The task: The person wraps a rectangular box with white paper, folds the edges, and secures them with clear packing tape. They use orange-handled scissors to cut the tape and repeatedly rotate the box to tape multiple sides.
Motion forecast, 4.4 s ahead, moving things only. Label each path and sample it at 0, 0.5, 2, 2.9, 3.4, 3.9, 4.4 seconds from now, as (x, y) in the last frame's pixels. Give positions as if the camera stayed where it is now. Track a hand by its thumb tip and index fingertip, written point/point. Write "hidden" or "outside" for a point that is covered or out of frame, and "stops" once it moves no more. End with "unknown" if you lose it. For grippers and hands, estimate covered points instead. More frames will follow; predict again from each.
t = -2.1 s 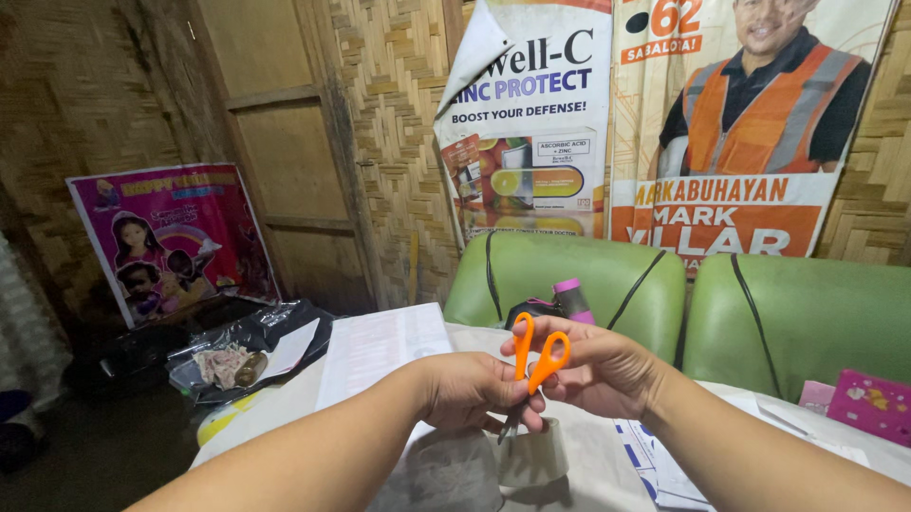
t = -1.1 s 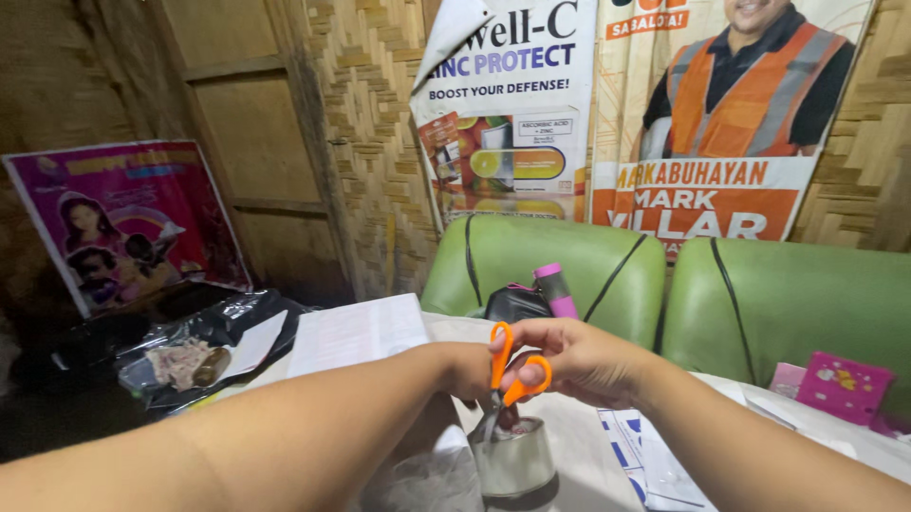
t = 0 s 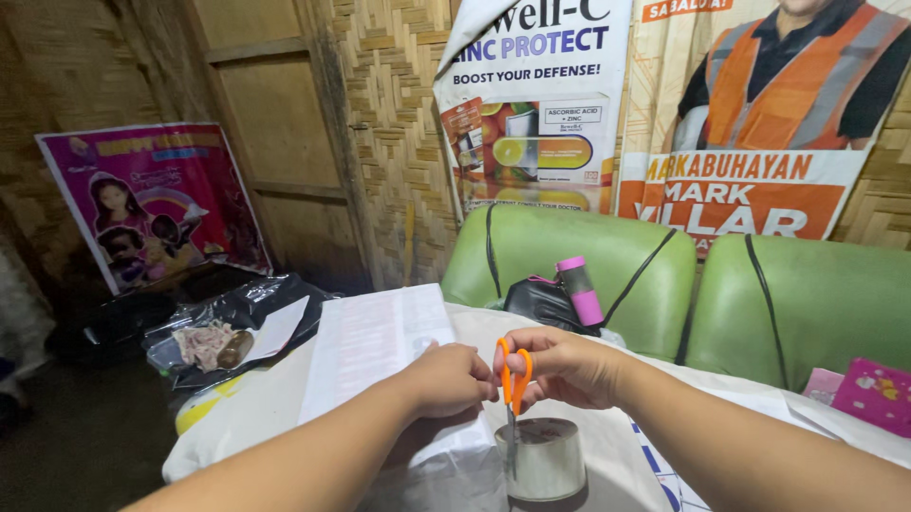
orange-handled scissors: (512, 398) (508, 400) (514, 404) (645, 361) (624, 453) (647, 477) (647, 477)
roll of clear packing tape: (542, 459) (542, 459) (542, 459) (542, 459) (542, 459) (542, 459) (559, 470)
left hand: (488, 393)/(486, 399) (492, 455)/(484, 406) (487, 464)/(479, 416) (491, 464)/(478, 414) (498, 467)/(484, 416) stops
right hand: (508, 358)/(501, 368) (500, 360)/(499, 369) (504, 371)/(505, 372) (640, 352)/(647, 341) (644, 509)/(643, 486) (644, 509)/(668, 502) (548, 498)/(568, 490)

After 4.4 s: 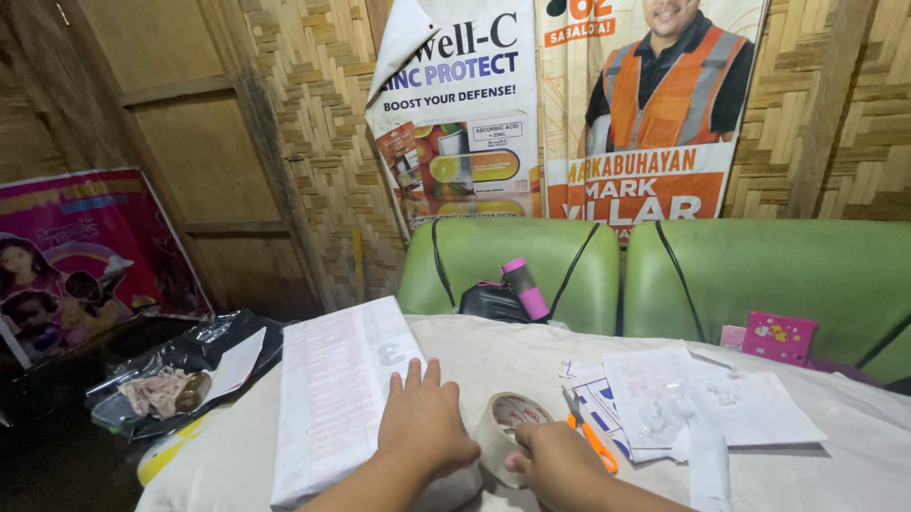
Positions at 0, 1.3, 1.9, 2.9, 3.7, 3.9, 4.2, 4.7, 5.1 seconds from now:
roll of clear packing tape: (512, 437) (530, 427) stops
box wrapped in white paper: (363, 405) (355, 413) (407, 381) (349, 408) (378, 408) (374, 401) (374, 401) (374, 395) (354, 409)
left hand: (462, 445)/(444, 402) (265, 446)/(282, 451) (381, 385)/(329, 369) (479, 440)/(419, 376) (398, 385)/(363, 361) (427, 382)/(415, 347) (365, 345)/(357, 323) (290, 382)/(260, 376) (298, 405)/(274, 410)
right hand: (507, 465)/(524, 456) (441, 399)/(422, 421) (499, 396)/(471, 409) (492, 368)/(458, 382) (403, 450)/(427, 394) (408, 453)/(437, 396) (415, 463)/(444, 402) (368, 452)/(400, 393) (374, 368)/(385, 342)

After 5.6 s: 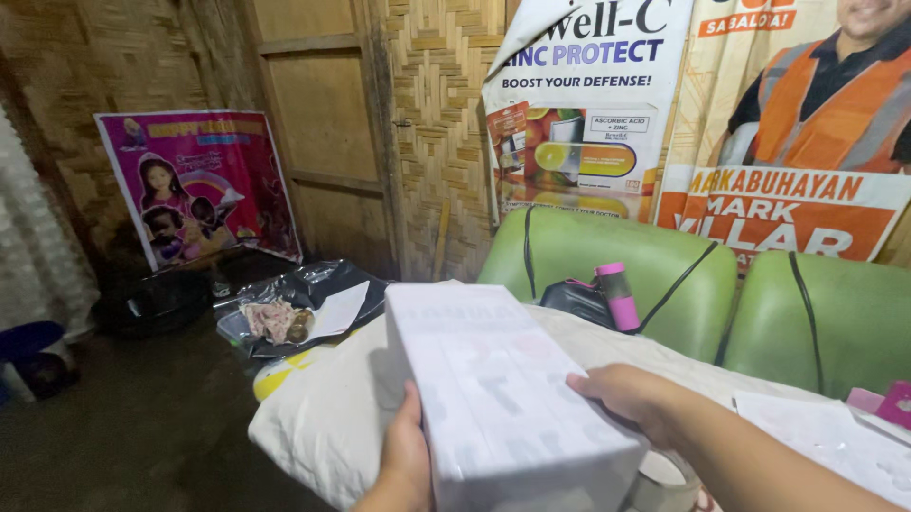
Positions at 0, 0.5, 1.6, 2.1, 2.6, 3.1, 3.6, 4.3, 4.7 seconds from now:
roll of clear packing tape: (660, 482) (660, 482) (660, 482) (660, 482) (660, 482) (651, 465) (733, 485) (788, 488) (788, 488)
box wrapped in white paper: (501, 391) (491, 408) (498, 417) (498, 416) (494, 412) (503, 421) (520, 413) (531, 414) (515, 424)
left hand: (417, 390)/(454, 387) (386, 415)/(411, 410) (436, 478)/(394, 449) (429, 461)/(398, 452) (427, 421)/(423, 407) (421, 422)/(453, 429) (484, 452)/(497, 441) (367, 358)/(374, 390) (396, 390)/(382, 359)
right hand: (570, 382)/(565, 410) (628, 399)/(589, 422) (608, 449)/(619, 447) (602, 432)/(593, 440) (568, 416)/(548, 423) (646, 456)/(638, 439) outside (652, 406)/(670, 386) (579, 373)/(597, 347)

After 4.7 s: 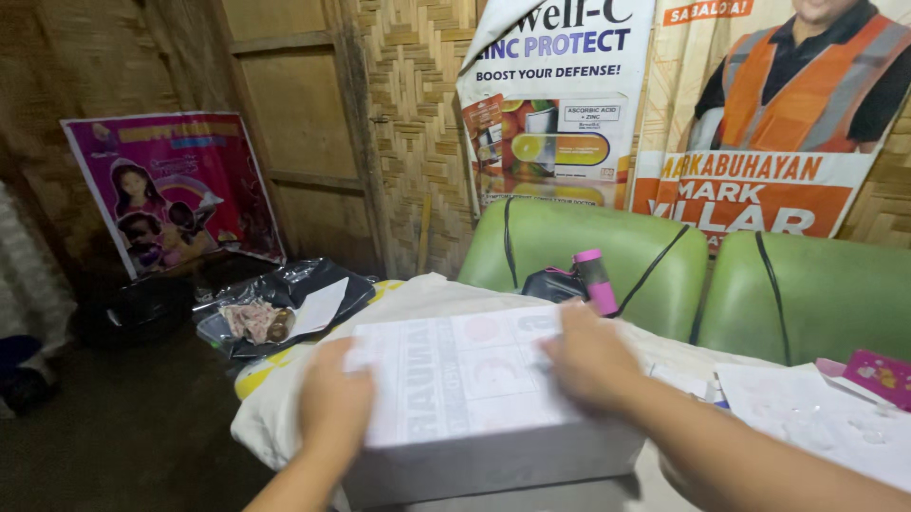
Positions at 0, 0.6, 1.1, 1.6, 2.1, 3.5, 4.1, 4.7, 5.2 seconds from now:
box wrapped in white paper: (484, 402) (489, 400) (492, 398) (503, 378) (499, 385) (490, 374) (484, 354) (488, 354) (494, 373)
left hand: (372, 378)/(359, 349) (390, 355)/(367, 325) (338, 371)/(379, 378) (312, 292)/(340, 346) (350, 364)/(347, 367) (364, 382)/(363, 413) (356, 325)/(342, 319) (359, 354)/(362, 377) (360, 347)/(348, 367)
right hand: (548, 354)/(567, 329) (559, 339)/(572, 330) (630, 355)/(604, 366) (676, 257)/(619, 303) (665, 328)/(619, 332) (621, 362)/(615, 383) (623, 302)/(609, 314) (608, 346)/(597, 342) (616, 340)/(611, 346)

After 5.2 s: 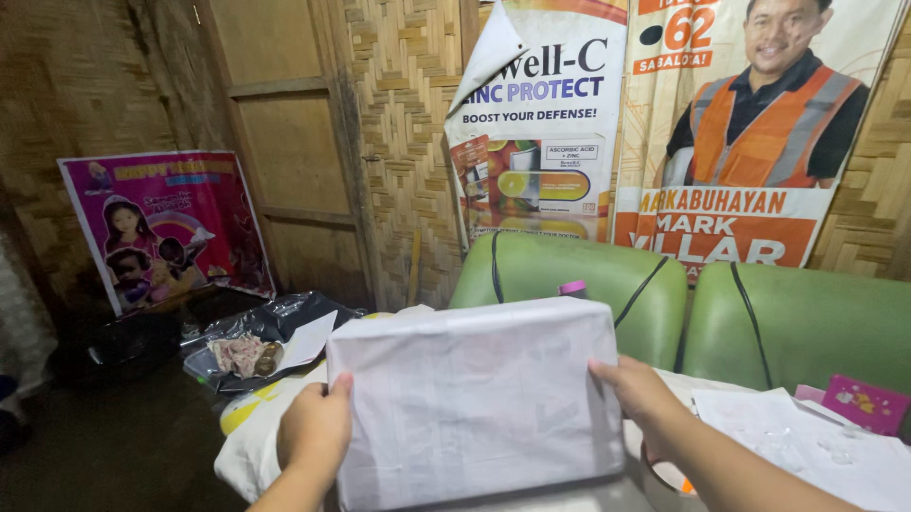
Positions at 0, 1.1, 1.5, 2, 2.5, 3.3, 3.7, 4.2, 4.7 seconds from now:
box wrapped in white paper: (477, 402) (483, 439) (477, 389) (464, 363) (455, 358) (437, 365) (449, 370) (486, 361) (470, 379)
left hand: (344, 378)/(332, 399) (344, 419)/(377, 435) (339, 434)/(364, 434) (351, 439)/(363, 437) (349, 430)/(350, 427) (317, 410)/(321, 409) (304, 380)/(310, 382) (328, 319)/(338, 297) (352, 289)/(359, 279)
right hand: (594, 366)/(590, 373) (604, 390)/(585, 402) (601, 281)/(559, 279) (500, 270)/(481, 255) (513, 264)/(504, 270) (525, 321)/(535, 314) (580, 294)/(559, 329) (635, 338)/(581, 354) (643, 316)/(613, 363)

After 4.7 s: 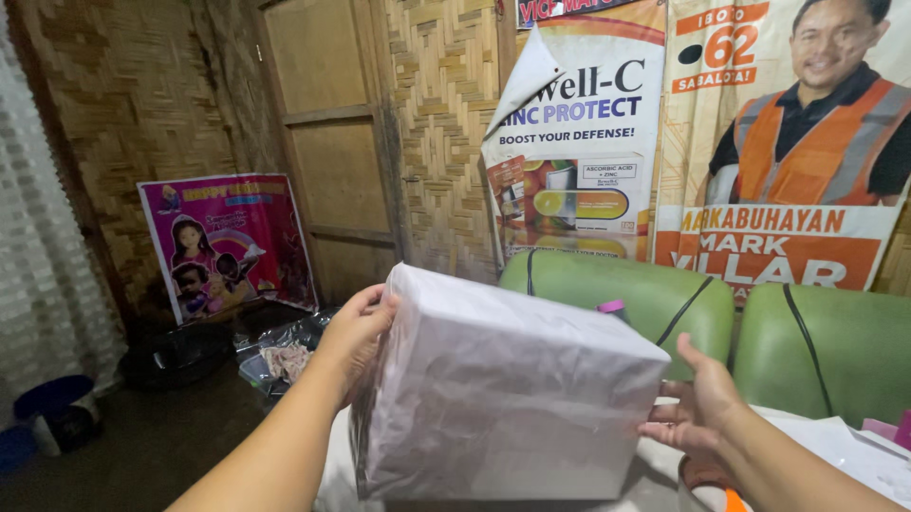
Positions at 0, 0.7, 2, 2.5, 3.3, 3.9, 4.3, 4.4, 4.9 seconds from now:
roll of clear packing tape: (719, 491) (719, 491) (719, 491) (719, 491) (719, 491) (719, 491) (716, 472) (706, 457) (545, 340)
box wrapped in white paper: (505, 391) (495, 410) (502, 426) (502, 426) (502, 426) (516, 428) (518, 428) (521, 428) (488, 423)
left hand: (394, 300)/(400, 291) (365, 348)/(394, 375) (509, 446)/(472, 408) (508, 443)/(471, 407) (449, 428)/(411, 402) (379, 414)/(360, 381) (406, 397)/(413, 378) (434, 392)/(438, 375) (632, 442)/(575, 342)
right hand: (683, 335)/(652, 383) (564, 384)/(599, 361) (538, 418)/(547, 389) (540, 412)/(546, 392) (548, 405)/(565, 376) (660, 432)/(662, 407) outside/(718, 479) (693, 476)/(708, 463) (580, 367)/(581, 389)

